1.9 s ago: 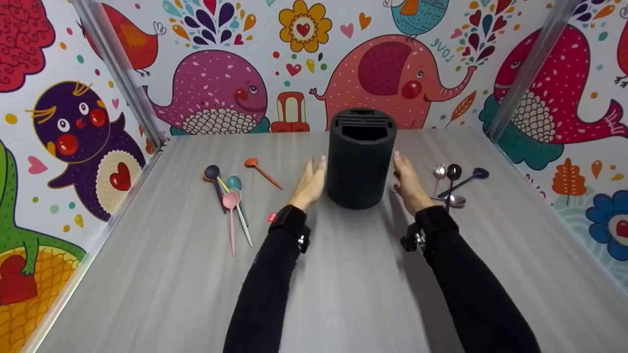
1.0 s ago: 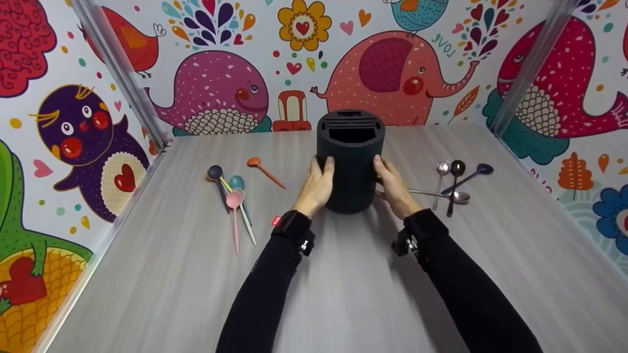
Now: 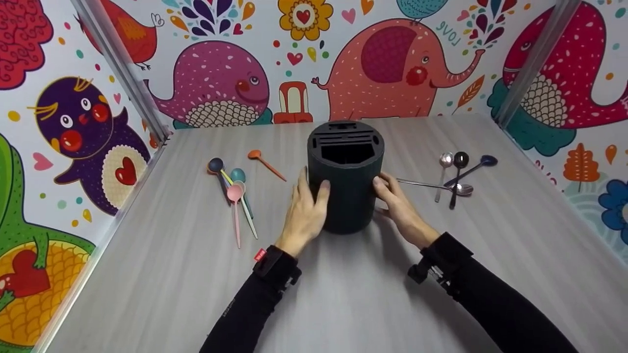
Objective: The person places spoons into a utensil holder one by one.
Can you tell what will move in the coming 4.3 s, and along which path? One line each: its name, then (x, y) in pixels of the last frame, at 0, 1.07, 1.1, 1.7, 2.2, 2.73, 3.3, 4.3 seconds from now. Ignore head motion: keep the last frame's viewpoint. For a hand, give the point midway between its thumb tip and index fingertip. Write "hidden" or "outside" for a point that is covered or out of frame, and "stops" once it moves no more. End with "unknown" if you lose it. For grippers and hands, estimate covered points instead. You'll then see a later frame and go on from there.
silver spoon: (435, 185) (432, 185) (431, 185) (436, 189) (462, 169) (429, 136) (390, 103) hidden
left hand: (315, 177) (331, 147) stops
right hand: (376, 179) (456, 190) (456, 192) (462, 198) (474, 145) (439, 103) (399, 83) (357, 121)

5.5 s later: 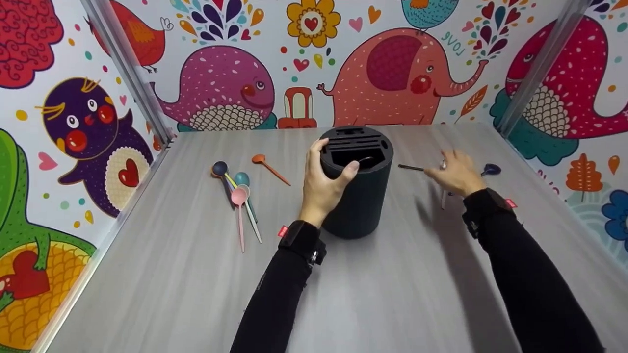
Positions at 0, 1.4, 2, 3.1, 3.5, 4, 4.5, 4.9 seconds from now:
black metal spoon: (424, 170) (424, 170) (424, 170) (428, 196) (424, 194) (430, 179) (442, 165) (440, 164)
silver spoon: (444, 186) (442, 184) (440, 209) (443, 213) stops
blue metal spoon: (484, 174) (472, 181) (461, 202) (470, 232) stops
right hand: (433, 164) (430, 200) (430, 226) (454, 201) (457, 201) (447, 197) (454, 161) (451, 153)

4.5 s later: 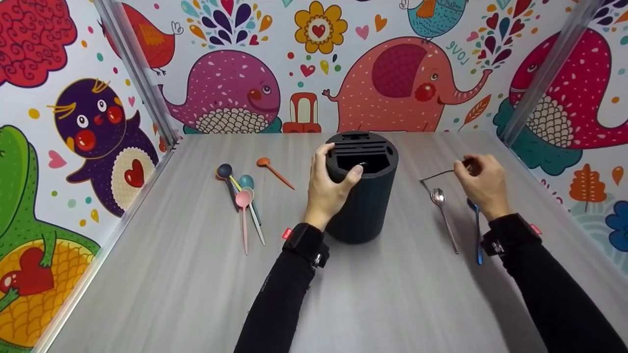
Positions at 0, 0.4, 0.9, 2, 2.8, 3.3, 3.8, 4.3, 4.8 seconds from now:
black metal spoon: (447, 172) (444, 171) (449, 175) (420, 117) (388, 148) (390, 154) stops
silver spoon: (446, 220) (446, 220) (446, 220) (446, 220) (446, 220) (446, 220) (446, 220) (436, 204) (438, 200)
right hand: (458, 168) (455, 160) (454, 139) (401, 102) (369, 142) (421, 131) (436, 183) (430, 206) (432, 187)

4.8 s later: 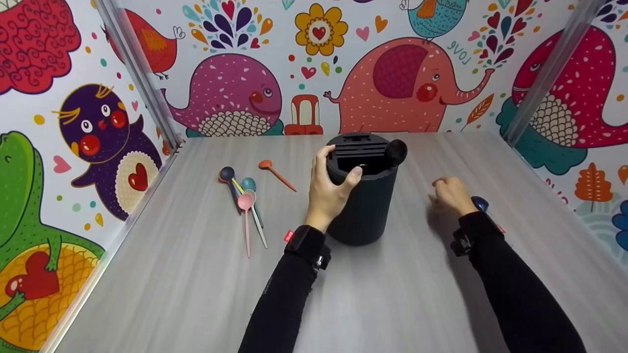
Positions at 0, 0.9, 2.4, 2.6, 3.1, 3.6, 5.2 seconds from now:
silver spoon: (441, 201) (444, 160) (378, 152) (378, 156) hidden hidden hidden
right hand: (435, 188) (450, 117) (372, 140) (370, 144) (387, 135) (443, 147) (465, 210)

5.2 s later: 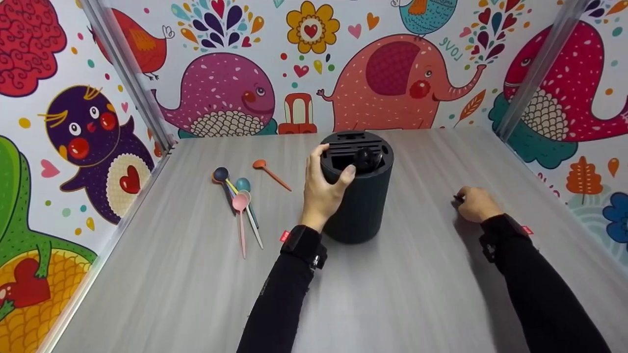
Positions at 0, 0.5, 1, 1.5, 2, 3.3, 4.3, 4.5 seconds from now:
blue metal spoon: (463, 204) (452, 195) (447, 187) (430, 150) (423, 120) (379, 148) (376, 146) (351, 154)
right hand: (459, 206) (438, 199) (424, 157) (429, 115) (442, 73) (373, 141) (362, 143) (365, 142)

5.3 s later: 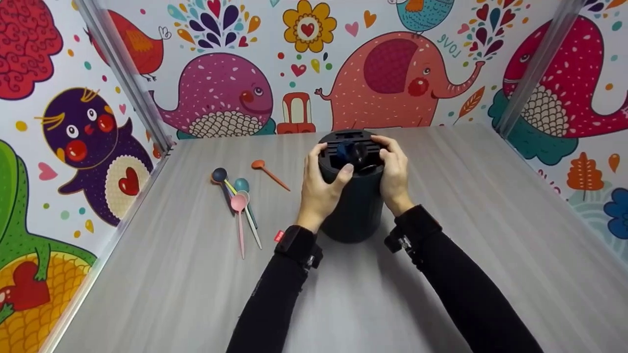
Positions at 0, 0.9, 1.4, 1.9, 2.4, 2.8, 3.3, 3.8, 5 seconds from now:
pink plastic spoon: hidden hidden hidden hidden hidden (293, 163) (331, 133) (335, 152) (336, 148)
left hand: (337, 158) (250, 187) (245, 207) (253, 186) (282, 149) (298, 106) (320, 85) (332, 120) (326, 130)

